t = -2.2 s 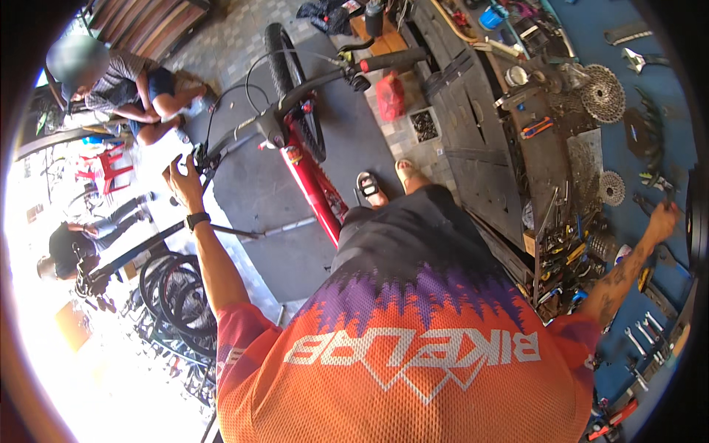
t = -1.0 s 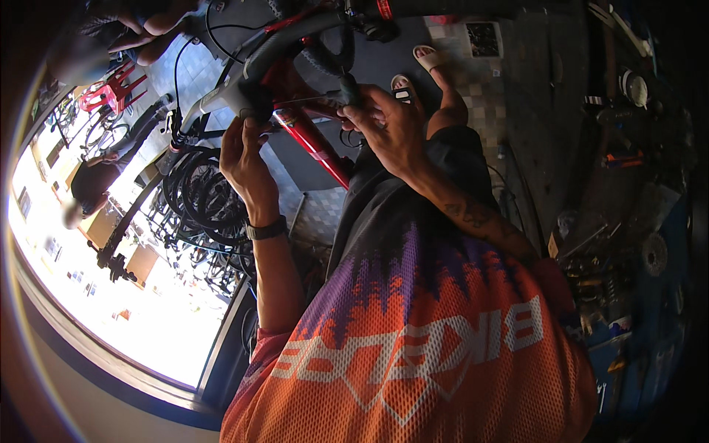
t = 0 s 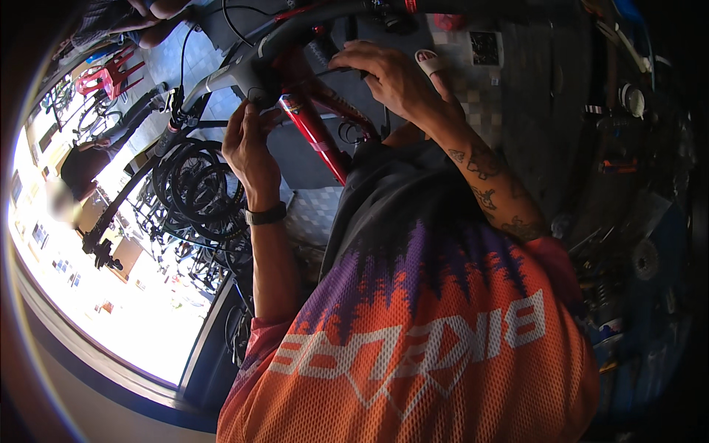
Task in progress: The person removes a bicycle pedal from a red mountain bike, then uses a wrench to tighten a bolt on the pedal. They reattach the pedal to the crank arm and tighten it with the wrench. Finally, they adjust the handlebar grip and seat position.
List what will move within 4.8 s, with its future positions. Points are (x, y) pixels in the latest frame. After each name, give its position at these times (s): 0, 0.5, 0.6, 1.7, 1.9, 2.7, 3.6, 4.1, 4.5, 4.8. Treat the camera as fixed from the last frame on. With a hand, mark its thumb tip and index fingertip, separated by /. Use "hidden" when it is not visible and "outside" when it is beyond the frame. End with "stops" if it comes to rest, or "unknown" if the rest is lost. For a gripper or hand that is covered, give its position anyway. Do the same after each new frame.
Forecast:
dark green T-handle hex wrench: (348, 68) (369, 66) (372, 61) (280, 134) (275, 129) (245, 118) (270, 190) (595, 173) (602, 200) (620, 217)
red mountain bike: (315, 137) (314, 147) (314, 147) (327, 156) (325, 159) (332, 154) (235, 156) (330, 135) (327, 130) (334, 143)
left hand: (248, 108)/(253, 97) (261, 120)/(270, 107) (272, 127)/(280, 115) (284, 133)/(280, 119) (281, 130)/(273, 116) (245, 120)/(238, 106) (257, 213)/(264, 172) (335, 297)/(343, 295) (343, 305)/(346, 302) (348, 310)/(345, 307)
right hand: (364, 72)/(334, 63) (378, 70)/(349, 62) (382, 68)/(357, 58) (315, 92)/(263, 52) (311, 90)/(259, 51) (319, 78)/(340, 57) (298, 227)/(265, 162) (588, 181)/(600, 169) (597, 195)/(610, 192) (618, 203)/(630, 199)

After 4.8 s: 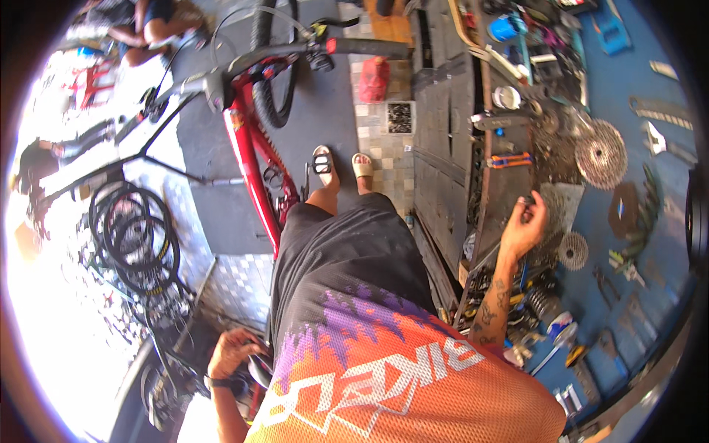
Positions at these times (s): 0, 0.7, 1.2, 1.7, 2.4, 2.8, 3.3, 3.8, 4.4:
dark green T-handle hex wrench: (527, 210) (406, 38) (350, 167) (321, 243) (315, 241) (221, 257) (240, 268) (253, 255) (253, 249)
red mountain bike: (253, 177) (249, 209) (255, 234) (265, 227) (268, 216) (248, 229) (275, 176) stops
left hand: (260, 347)/(257, 344) (262, 339)/(247, 340) (263, 334)/(246, 333) (221, 303)/(237, 296) (257, 257)/(264, 253) (236, 264)/(202, 250) (241, 262)/(242, 263) (253, 251)/(254, 252) (257, 249)/(256, 244)
right hand: (522, 199)/(533, 192) (406, 4)/(397, 2) (364, 75)/(366, 57) (319, 242)/(324, 234) (312, 246)/(316, 238) (225, 266)/(220, 251) (294, 246)/(279, 242) stops

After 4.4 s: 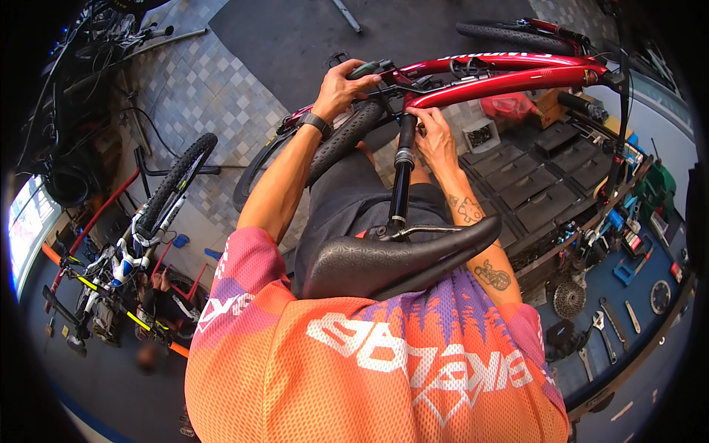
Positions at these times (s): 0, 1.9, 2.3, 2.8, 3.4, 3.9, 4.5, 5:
dark green T-handle hex wrench: (366, 70) (376, 73) (365, 71) (353, 73) (352, 76) (347, 76) (345, 77) hidden
red mountain bike: (495, 85) (492, 87) (502, 86) (500, 84) (497, 81) (510, 82) (507, 74) (534, 98)
left hand: (379, 78)/(370, 71) (360, 81)/(371, 76) (366, 83)/(359, 75) (361, 61)/(367, 71) (364, 66)/(350, 87) (353, 70)/(340, 82) (351, 65)/(343, 80) (343, 58)/(345, 53)
right hand: (417, 129)/(410, 108) (404, 145)/(410, 113) (376, 150)/(390, 130) (376, 150)/(386, 136) (371, 144)/(384, 131) (369, 150)/(385, 140) (366, 146)/(384, 142) (348, 150)/(347, 133)

